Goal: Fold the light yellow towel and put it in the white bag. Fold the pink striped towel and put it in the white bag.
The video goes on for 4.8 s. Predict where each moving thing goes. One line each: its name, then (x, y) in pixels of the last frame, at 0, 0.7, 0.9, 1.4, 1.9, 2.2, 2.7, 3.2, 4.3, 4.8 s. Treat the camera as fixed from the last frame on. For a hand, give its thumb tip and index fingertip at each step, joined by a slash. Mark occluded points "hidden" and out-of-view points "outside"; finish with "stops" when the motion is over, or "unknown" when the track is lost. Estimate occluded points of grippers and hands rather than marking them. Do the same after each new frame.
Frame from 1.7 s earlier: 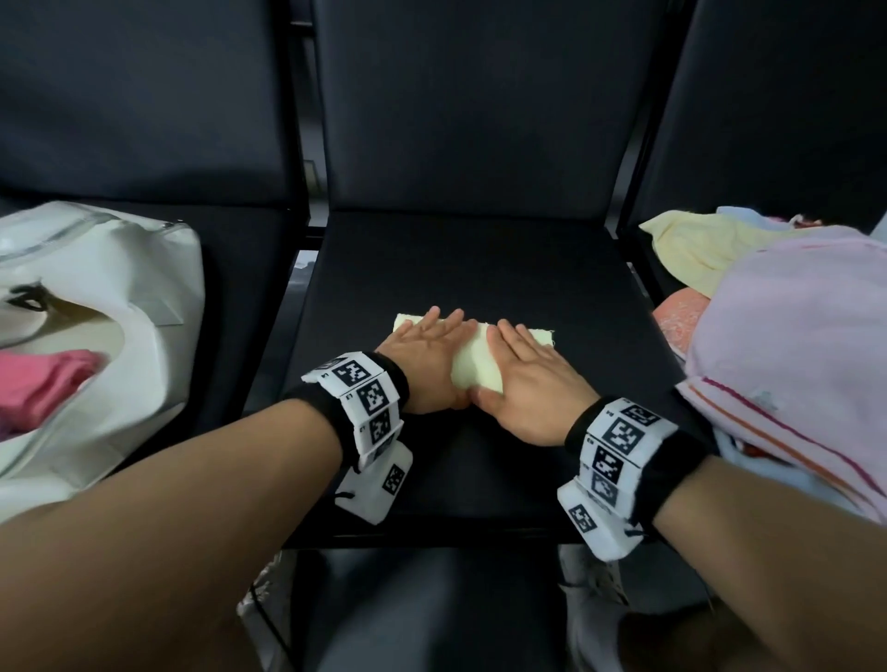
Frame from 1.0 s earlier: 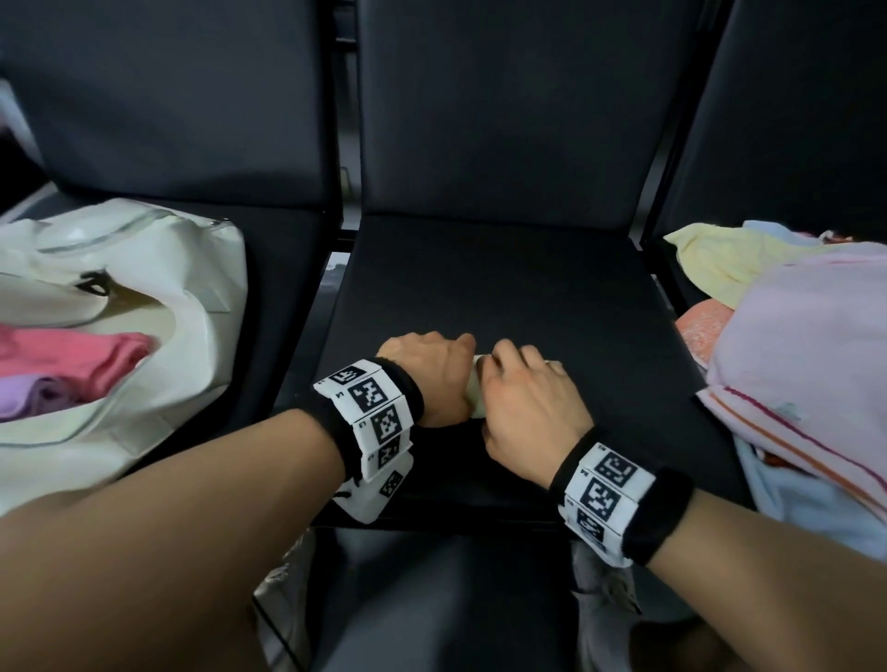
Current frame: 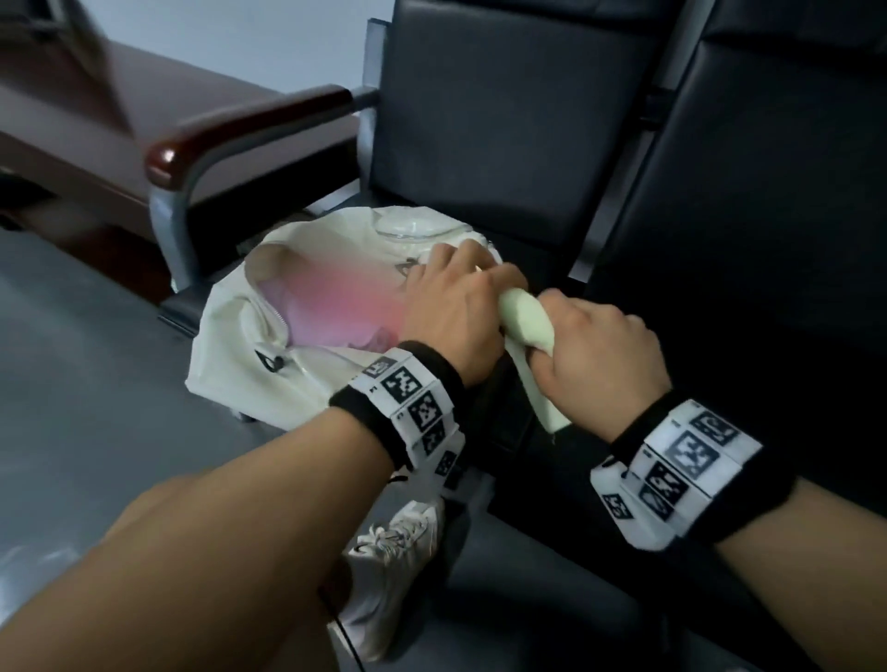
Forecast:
light yellow towel: (527, 324) (376, 256) (376, 251) (371, 252) (386, 265) (385, 268) (383, 274) (395, 274) (420, 285) (420, 285)
white bag: (326, 319) (326, 319) (326, 319) (326, 319) (344, 323) (346, 311) (373, 319) stops
left hand: (493, 314)/(523, 286) (375, 265)/(365, 270) (376, 266)/(364, 276) (366, 260)/(356, 278) (365, 241)/(354, 215) (369, 215)/(323, 160) (377, 280)/(373, 287) (389, 292)/(379, 293) (773, 410)/(760, 391) outside
right hand: (533, 344)/(541, 319) (374, 307)/(387, 290) (392, 319)/(396, 298) (405, 301)/(394, 267) (388, 320)/(373, 304) (376, 307)/(372, 298) (410, 304)/(405, 284) (416, 312)/(422, 309) (773, 417)/(769, 398) outside

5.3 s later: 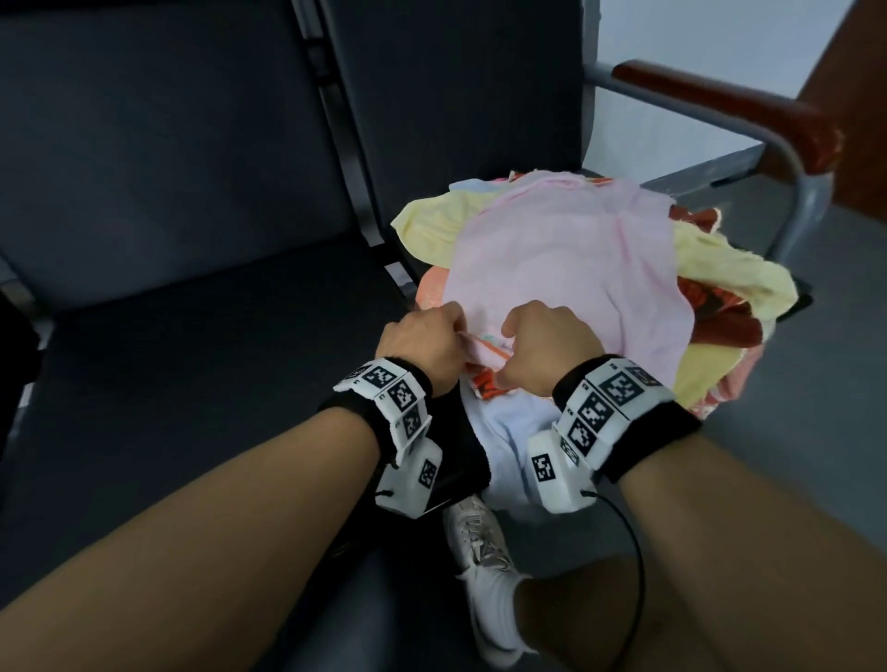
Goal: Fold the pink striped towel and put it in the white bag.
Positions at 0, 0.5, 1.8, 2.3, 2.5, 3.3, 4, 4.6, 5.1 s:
pink striped towel: (568, 270) (571, 269) (234, 363) (271, 360) (270, 358) (301, 351) (287, 352) (290, 353) (286, 362)
left hand: (452, 340)/(463, 335) (378, 255)/(383, 271) outside outside outside (54, 371)/(59, 389) (23, 380)/outside (9, 375)/(5, 389) (45, 367)/(51, 375)
right hand: (499, 375)/(511, 338) (488, 336)/(494, 329) (145, 323)/(157, 331) (214, 303)/(212, 312) (209, 309)/(231, 311) (235, 257)/(241, 254) (260, 246)/(263, 254) (262, 248)/(265, 256) (129, 290)/(164, 315)

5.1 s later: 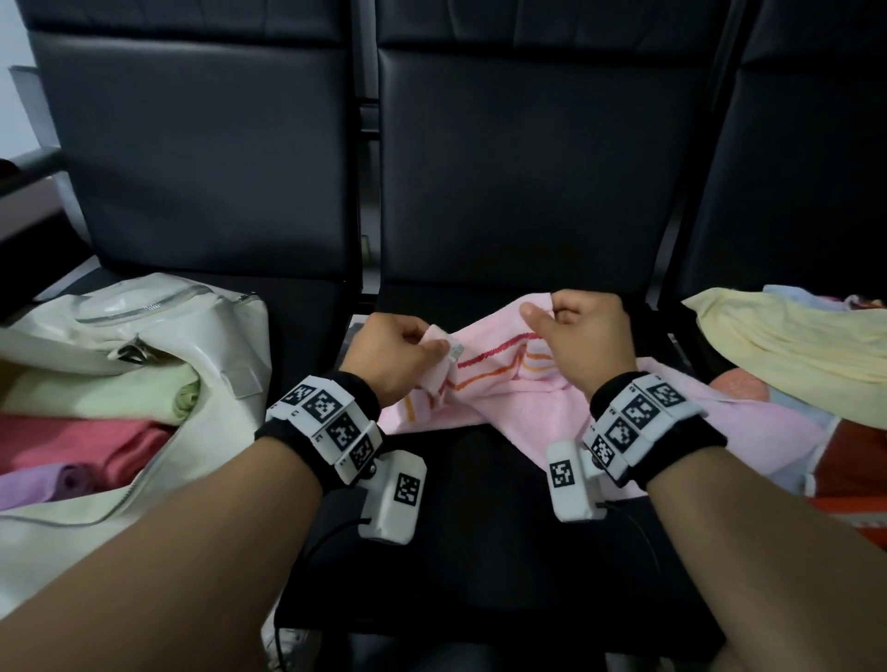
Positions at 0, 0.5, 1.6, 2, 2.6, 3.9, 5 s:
pink striped towel: (520, 388) (602, 397) (613, 396) (616, 391) (505, 380) (630, 297) hidden
left hand: (443, 339)/(444, 347) (451, 356)/(451, 339) (446, 339)/(446, 338) (461, 350)/(473, 329) (408, 305)/(403, 321) outside unknown
right hand: (526, 305)/(545, 336) (464, 339)/(461, 352) (454, 356)/(458, 362) (474, 337)/(467, 336) (531, 284)/(531, 305) outside unknown

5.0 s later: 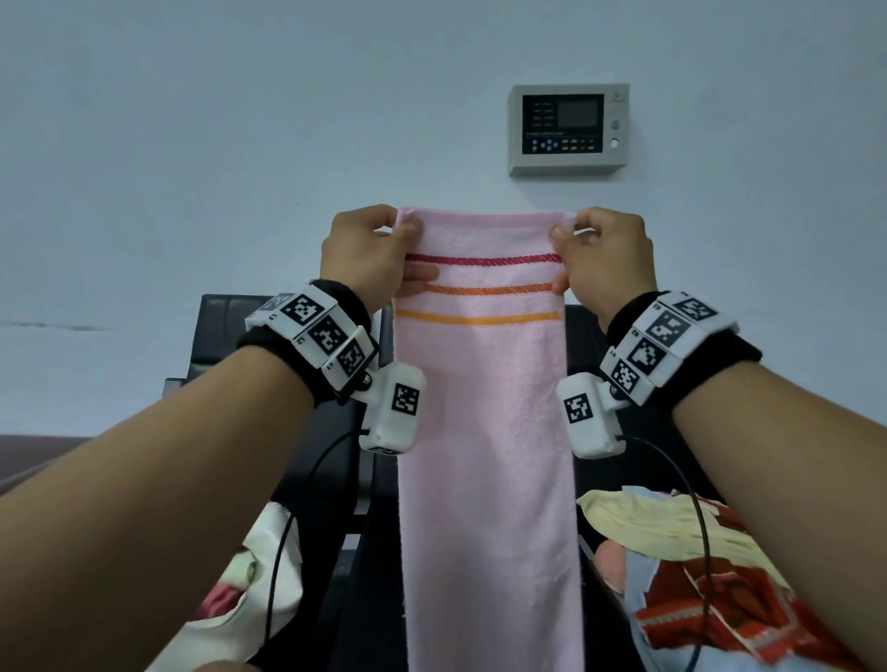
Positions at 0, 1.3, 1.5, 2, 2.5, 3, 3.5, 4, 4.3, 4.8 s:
pink striped towel: (485, 443) (459, 484) (461, 486) (471, 458) (490, 428) (476, 424) (476, 425) (476, 435) (472, 471) (462, 479)
left hand: (413, 215)/(418, 231) (429, 349)/(428, 359) (430, 356)/(431, 363) (435, 295)/(430, 297) (434, 216)/(425, 220) (423, 198)/(415, 206) (428, 194)/(415, 203) (422, 224)/(414, 233) (425, 290)/(421, 297) (436, 343)/(428, 350)
right hand: (556, 224)/(556, 237) (498, 356)/(495, 364) (503, 362)/(499, 371) (529, 303)/(530, 320) (569, 211)/(577, 252) (563, 211)/(557, 237) (568, 201)/(569, 240) (556, 233)/(553, 258) (530, 289)/(530, 314) (500, 352)/(496, 362)

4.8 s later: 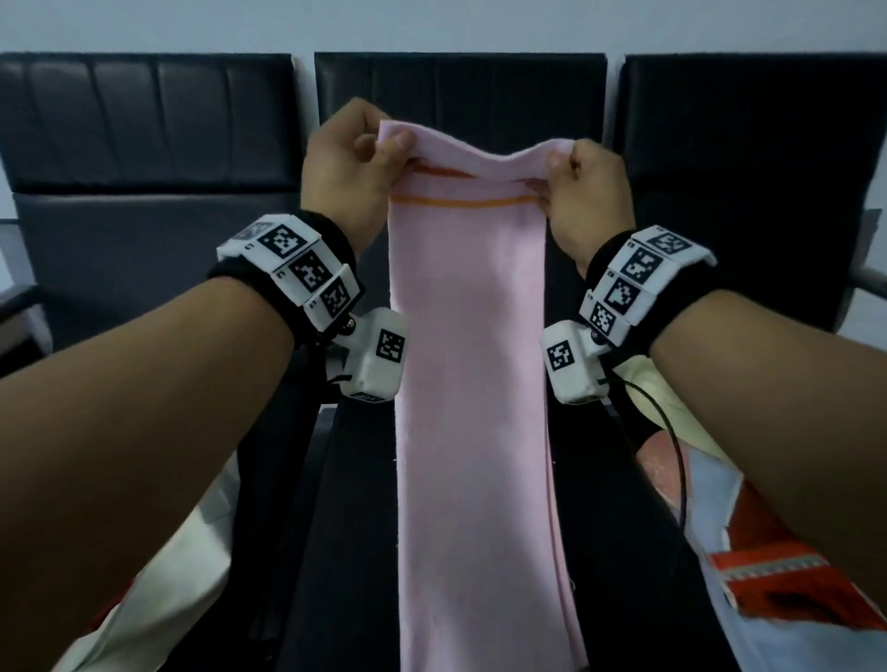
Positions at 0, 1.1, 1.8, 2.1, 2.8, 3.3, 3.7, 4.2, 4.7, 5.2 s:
pink striped towel: (471, 409) (485, 477) (486, 498) (484, 504) (479, 522) (478, 523) (478, 528) (479, 550) (479, 560) (477, 559)
left hand: (409, 131)/(392, 151) (443, 411)/(436, 414) (456, 562)/(443, 538) (458, 593)/(440, 556) (448, 590)/(415, 626) (452, 601)/(429, 612) (428, 606)/(424, 625) (415, 643)/(406, 660) (415, 659)/(413, 664) (417, 618)/(410, 610)
right hand: (553, 153)/(539, 175) (534, 399)/(537, 411) (552, 545)/(551, 512) (517, 599)/(520, 571) (543, 592)/(544, 590) (546, 611)/(540, 611) (557, 612)/(565, 589) (568, 654)/(568, 644) (561, 671)/(562, 671) (546, 625)/(552, 596)

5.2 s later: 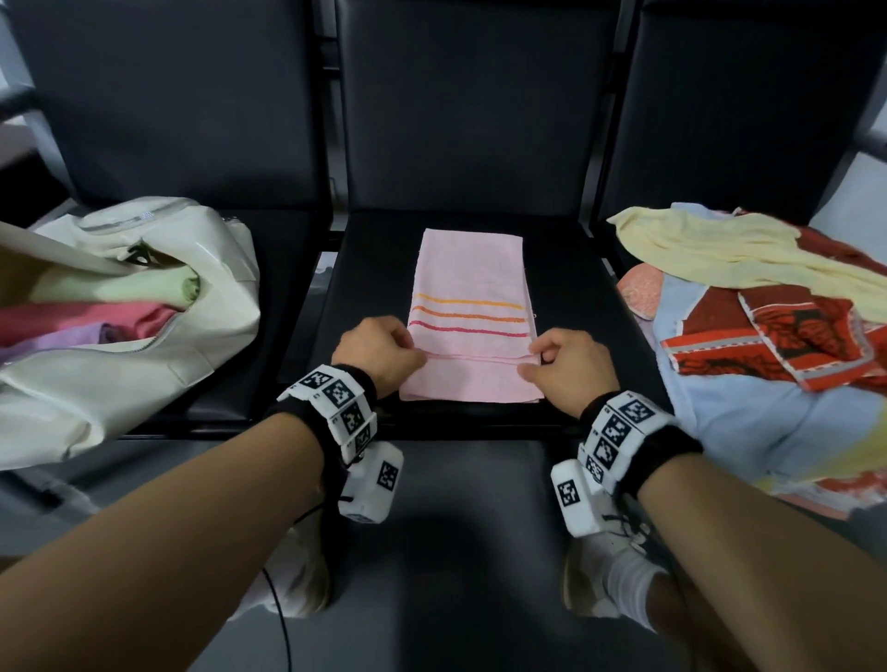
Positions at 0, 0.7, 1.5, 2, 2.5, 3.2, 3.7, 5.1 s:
pink striped towel: (470, 316) (473, 314) (474, 328) (473, 328) (484, 317) (512, 266) (471, 312) (457, 298)
left hand: (418, 356)/(412, 350) (419, 322)/(419, 326) (404, 396)/(412, 380) (409, 402)/(420, 380) (406, 276)/(422, 281) outside (408, 189)/(416, 209) (403, 276)/(408, 279)
right hand: (522, 366)/(529, 351) (537, 343)/(531, 343) (536, 413)/(525, 387) (534, 383)/(531, 379) (563, 289)/(558, 282) (692, 13)/(686, 17) (544, 213)/(542, 210) (509, 290)/(503, 287)

